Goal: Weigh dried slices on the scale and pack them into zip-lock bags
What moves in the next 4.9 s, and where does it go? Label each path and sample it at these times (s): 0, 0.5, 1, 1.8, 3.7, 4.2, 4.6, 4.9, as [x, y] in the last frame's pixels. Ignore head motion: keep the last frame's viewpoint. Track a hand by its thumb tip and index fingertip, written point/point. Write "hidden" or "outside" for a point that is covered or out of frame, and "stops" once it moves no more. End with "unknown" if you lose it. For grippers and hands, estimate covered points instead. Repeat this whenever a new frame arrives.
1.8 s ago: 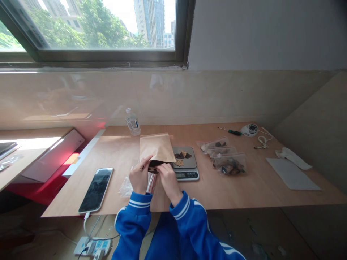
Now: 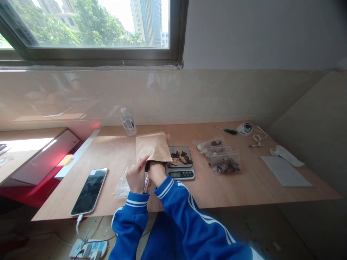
brown kraft paper pouch: [153, 149] [154, 150] [154, 150] [155, 148] [145, 142] [146, 142] stops
left hand: [145, 162]/[147, 156] [147, 163]/[149, 157] [148, 162]/[150, 157] [147, 161]/[149, 155] [129, 146]/[130, 143] [131, 148]/[131, 144] [133, 151]/[134, 146] [135, 155]/[136, 150]

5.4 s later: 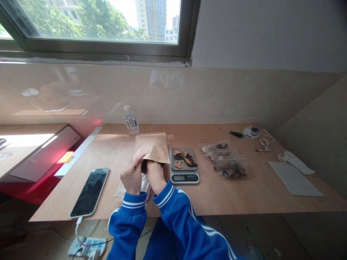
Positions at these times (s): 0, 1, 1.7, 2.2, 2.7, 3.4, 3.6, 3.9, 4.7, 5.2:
flat tan dried slice: [178, 165] [178, 165] [178, 165] [178, 165] [178, 165] [178, 165] [178, 165] [178, 165] [178, 164] [193, 174]
dark dried slice: hidden [157, 182] [157, 182] [157, 182] [156, 185] [192, 171] hidden hidden hidden hidden
right hand: [148, 162]/[145, 158] [188, 171]/[186, 165] [162, 205]/[152, 205] [166, 189]/[158, 175] [157, 189]/[153, 178] [192, 172]/[194, 164] [200, 168]/[196, 171] [188, 167]/[187, 163] [180, 166]/[180, 162] [187, 166]/[186, 165]

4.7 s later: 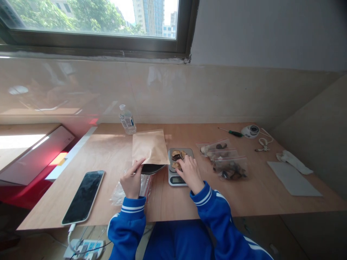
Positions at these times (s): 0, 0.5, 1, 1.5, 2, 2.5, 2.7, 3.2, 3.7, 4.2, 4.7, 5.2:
brown kraft paper pouch: [150, 149] [149, 150] [150, 148] [148, 148] [147, 146] [147, 141] stops
clear zip-lock bag with red seal: hidden hidden hidden hidden hidden hidden hidden [144, 181] [148, 177] [149, 179] [159, 174] [177, 173]
flat tan dried slice: [176, 165] [194, 178] [220, 195] stops
left hand: [140, 164]/[142, 159] [140, 164]/[140, 158] [139, 162]/[140, 156] [136, 162]/[137, 156] [135, 158]/[135, 153] [145, 181]/[142, 175] [149, 192]/[145, 183] [151, 196]/[151, 193] [146, 194]/[146, 184] [149, 184]/[148, 187] [160, 198]/[163, 186] [173, 191]/[174, 184]
right hand: [178, 168]/[179, 163] [186, 168]/[185, 167] [209, 179]/[204, 175] [177, 162]/[172, 162] [185, 188]/[179, 186] [208, 194]/[204, 188] [214, 192]/[208, 189] [164, 195]/[161, 189] [148, 183]/[152, 178] [159, 188]/[154, 189] [164, 188]/[161, 187] [175, 188]/[176, 188]

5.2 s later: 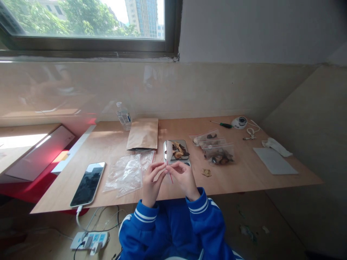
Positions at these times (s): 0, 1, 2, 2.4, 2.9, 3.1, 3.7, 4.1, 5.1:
clear zip-lock bag with red seal: [168, 156] [155, 161] [160, 160] [164, 162] [158, 161] [160, 161] stops
orange-brown dried slice: [178, 155] hidden [186, 149] [172, 156] [160, 164] [161, 165] [161, 166] hidden hidden
bunch of brown dried slices: [175, 147] [175, 147] [175, 147] [175, 147] [171, 147] [170, 148] [167, 152] [164, 154] [162, 157]
left hand: [166, 172]/[167, 166] [148, 166]/[148, 168] [154, 159]/[154, 164] [160, 160]/[161, 163] [149, 162]/[150, 164] [149, 162]/[151, 164] [148, 162]/[149, 164] [154, 160]/[154, 163] unknown
right hand: [167, 167]/[168, 169] [182, 155]/[178, 155] [183, 150]/[185, 146] [166, 158]/[167, 152] [169, 150]/[169, 143] [166, 151]/[166, 144] [171, 146]/[167, 145] [164, 149]/[162, 152] [174, 139]/[172, 134]

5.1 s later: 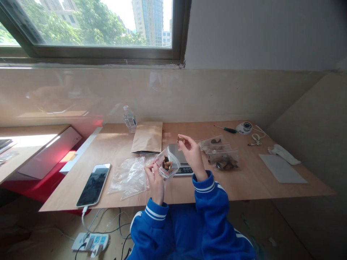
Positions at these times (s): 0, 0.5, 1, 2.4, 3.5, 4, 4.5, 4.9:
clear zip-lock bag with red seal: [166, 163] [165, 162] [172, 177] [178, 177] [176, 179] stops
bunch of brown dried slices: [166, 161] [165, 162] [171, 178] [175, 177] hidden hidden [172, 181] [172, 182]
right hand: [179, 144]/[177, 138] [165, 178]/[172, 158] [182, 172]/[174, 170] [198, 169]/[195, 169] [165, 173]/[168, 175] [168, 172]/[169, 173] [172, 171]/[172, 176] [169, 174]/[172, 175]

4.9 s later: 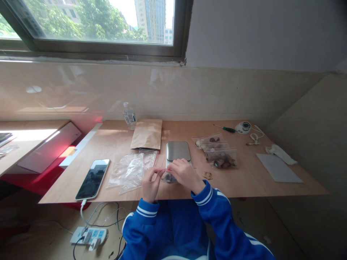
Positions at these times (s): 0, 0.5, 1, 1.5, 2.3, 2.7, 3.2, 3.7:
clear zip-lock bag with red seal: [173, 176] [173, 176] [172, 175] [169, 175] [167, 177] [208, 165] [226, 163] [228, 163]
bunch of brown dried slices: [170, 178] [169, 178] [168, 178] [166, 176] [164, 179] [207, 168] [224, 166] [229, 166]
left hand: [163, 171]/[163, 171] [162, 173]/[164, 173] [164, 172]/[164, 170] [160, 170]/[161, 171] [149, 166]/[155, 171] [169, 168]/[175, 168] [163, 168]/[168, 170] [145, 156]/[145, 148]
right hand: [167, 169]/[170, 171] [168, 168]/[169, 174] [167, 169]/[169, 173] [171, 169]/[174, 174] [183, 167]/[184, 171] [225, 152]/[224, 155] [229, 163]/[240, 159] [208, 176]/[206, 170]

